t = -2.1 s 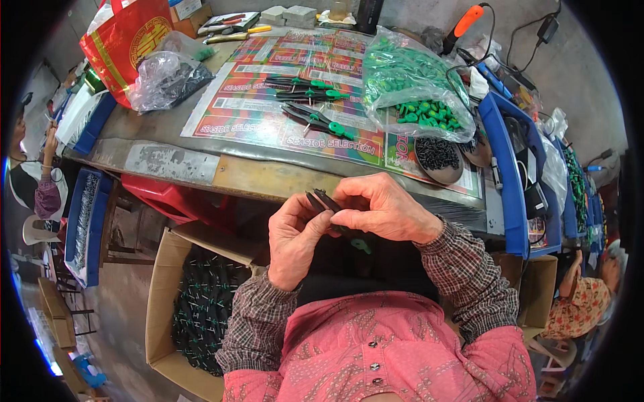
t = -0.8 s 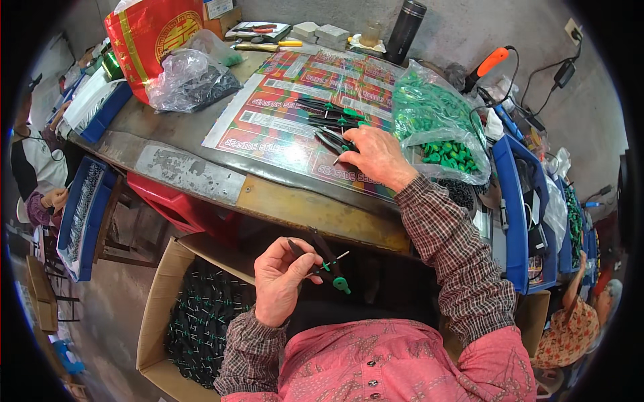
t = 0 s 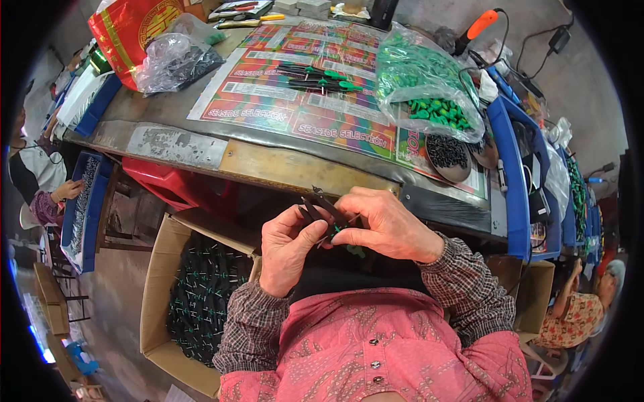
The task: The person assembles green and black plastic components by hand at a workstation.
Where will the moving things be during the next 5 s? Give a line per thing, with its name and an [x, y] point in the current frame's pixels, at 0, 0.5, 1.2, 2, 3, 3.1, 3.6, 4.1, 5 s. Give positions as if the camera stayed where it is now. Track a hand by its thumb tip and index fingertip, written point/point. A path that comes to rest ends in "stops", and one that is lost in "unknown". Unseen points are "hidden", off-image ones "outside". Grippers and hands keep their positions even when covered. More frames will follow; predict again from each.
bunch of black and green plastic clips: [336, 233] [345, 242] [329, 230] [315, 231] [306, 223] [307, 224] [320, 228] [330, 236] [310, 233]
black clip with green tip: [333, 213] [346, 220] [318, 205] hidden hidden hidden hidden hidden hidden
black clip with green tip: [324, 85] [324, 85] [324, 85] [324, 85] [335, 118] [335, 118] [324, 209] hidden hidden
left hand: [322, 222]/[325, 215] [326, 237]/[330, 231] [312, 226]/[317, 221] [302, 228]/[305, 220] [285, 220]/[289, 212] [285, 220]/[289, 211] [310, 223]/[312, 211] [321, 233]/[324, 229] [293, 234]/[296, 226]
right hand: [340, 234]/[343, 215] [349, 233]/[348, 230] [328, 222]/[335, 219] [337, 153]/[338, 147] [333, 119]/[340, 104] [336, 123]/[344, 111] [330, 216]/[336, 210] [335, 229]/[339, 222] [327, 81]/[322, 73]

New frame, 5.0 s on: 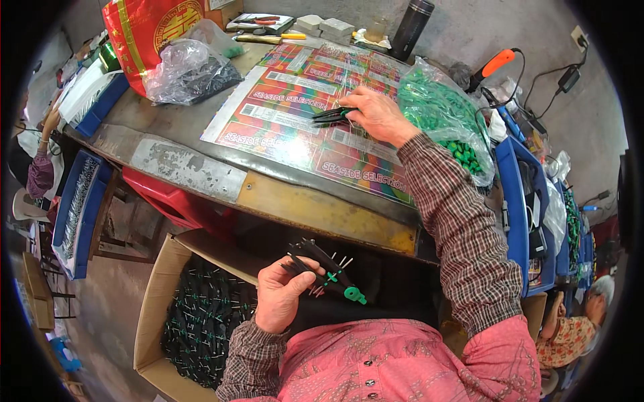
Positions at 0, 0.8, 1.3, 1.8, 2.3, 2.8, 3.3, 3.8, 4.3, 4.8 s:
bunch of black and green plastic clips: [328, 275] [332, 274] [350, 285] [345, 283] [358, 274] [415, 279] [520, 293] [572, 315] [509, 327] [499, 325]
black clip with green tip: [339, 115] [334, 257] hidden hidden hidden hidden hidden hidden hidden hidden
left hand: [312, 276]/[312, 267] [316, 272]/[316, 259] [336, 282]/[337, 272] [329, 282]/[329, 275] [330, 284]/[326, 269] [380, 297]/[376, 279] [481, 315]/[485, 297] [523, 315]/[533, 309] [490, 290]/[495, 291] [485, 293]/[489, 295]
right hand: [348, 116]/[342, 106] [342, 263]/[347, 257] [352, 279]/[357, 274] [349, 275]/[353, 270] [362, 297]/[363, 256] [425, 301]/[437, 237] [540, 301]/[531, 267] [586, 311]/[585, 301] [494, 338]/[504, 330] [480, 346]/[491, 333]

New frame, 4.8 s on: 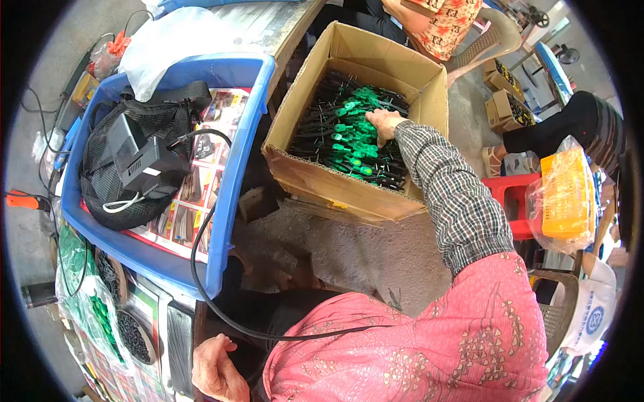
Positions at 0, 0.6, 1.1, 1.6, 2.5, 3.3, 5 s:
left hand: [218, 348]/[221, 338] [219, 347]/[220, 338] [223, 344]/[225, 334] [228, 349]/[230, 341] [233, 350]/[231, 341] [235, 352]/[233, 343] outside
right hand: [383, 148]/[371, 122] [386, 128]/[382, 119] [392, 134]/[388, 121] [388, 158]/[387, 129] [334, 142]/[339, 110] [352, 75]/[350, 71] outside

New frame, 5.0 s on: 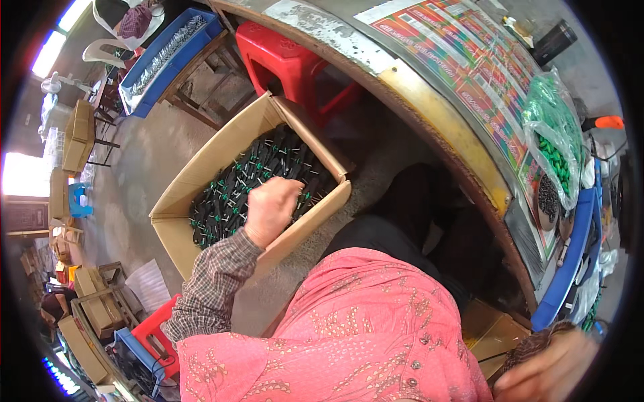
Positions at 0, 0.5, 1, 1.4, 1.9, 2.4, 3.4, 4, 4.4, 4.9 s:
black plastic clip with metal axle: hidden hidden hidden hidden hidden hidden [291, 188] [409, 192] [417, 194] [450, 205]
left hand: [295, 192]/[299, 187] [231, 205]/[231, 202] [245, 238]/[243, 234] [259, 244]/[256, 233] [276, 241]/[274, 236] [286, 233]/[284, 228] [283, 199]/[288, 197] [398, 207]/[403, 185] [416, 195]/[423, 184] [446, 204]/[453, 189]

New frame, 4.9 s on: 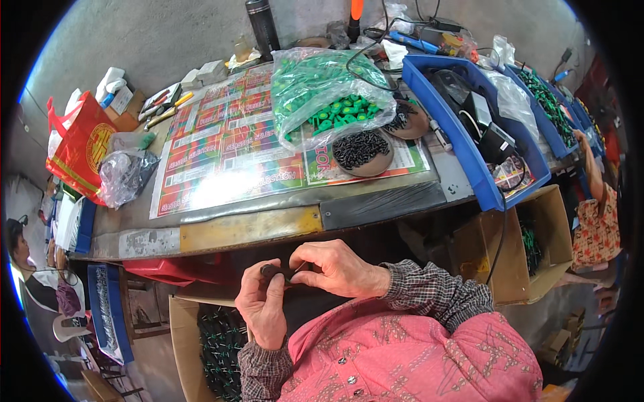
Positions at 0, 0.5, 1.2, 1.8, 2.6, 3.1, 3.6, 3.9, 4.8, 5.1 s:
black plastic clip with metal axle: [282, 275] [300, 269] [307, 262] [319, 258] [325, 261] [324, 277] [322, 292] [322, 296] [329, 296] [313, 294]
left hand: [280, 277]/[275, 262] [290, 262]/[292, 254] [300, 253]/[305, 247] [314, 250]/[317, 246] [324, 256]/[325, 245] [323, 268]/[322, 258] [324, 283]/[324, 270] [327, 285]/[328, 273] [329, 279]/[331, 280] [309, 273]/[312, 272]
right hand: [296, 282]/[297, 266] [312, 273]/[308, 259] [403, 144]/[405, 140] [405, 123]/[403, 111] [398, 125]/[397, 119] [345, 229]/[340, 224] [333, 264]/[330, 255] [333, 270]/[327, 261] [334, 273]/[329, 264] [335, 306]/[327, 289]

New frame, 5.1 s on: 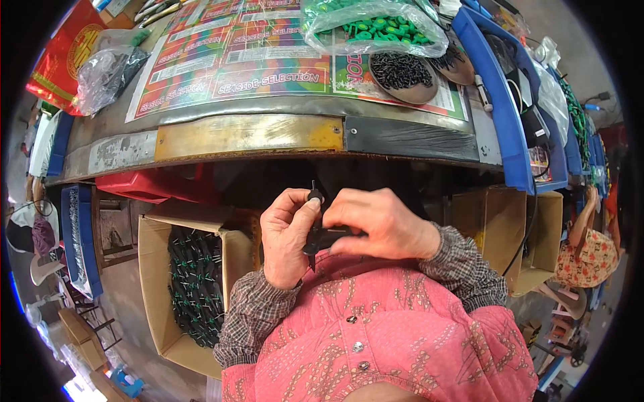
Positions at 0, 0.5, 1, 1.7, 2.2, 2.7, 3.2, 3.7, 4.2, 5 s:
black plastic clip with metal axle: [314, 229] [315, 227] [320, 222] [330, 224] [329, 230] [329, 238] [324, 237] [313, 215] [301, 211] [266, 197]
left hand: [313, 202]/[316, 201] [316, 202]/[321, 201] [316, 204]/[324, 196] [323, 206]/[328, 194] [323, 207]/[327, 200] [333, 215]/[335, 210] [328, 211]/[330, 207] [314, 202]/[316, 197] [303, 202]/[304, 197] [266, 185]/[267, 181]
right hand: [339, 250]/[335, 226] [326, 243]/[321, 228] [330, 229]/[329, 213] [337, 210]/[333, 212] [336, 212]/[333, 220] [340, 213]/[332, 200] [330, 201]/[332, 198] [348, 156]/[356, 144] [457, 36]/[455, 37] [447, 34]/[445, 36]

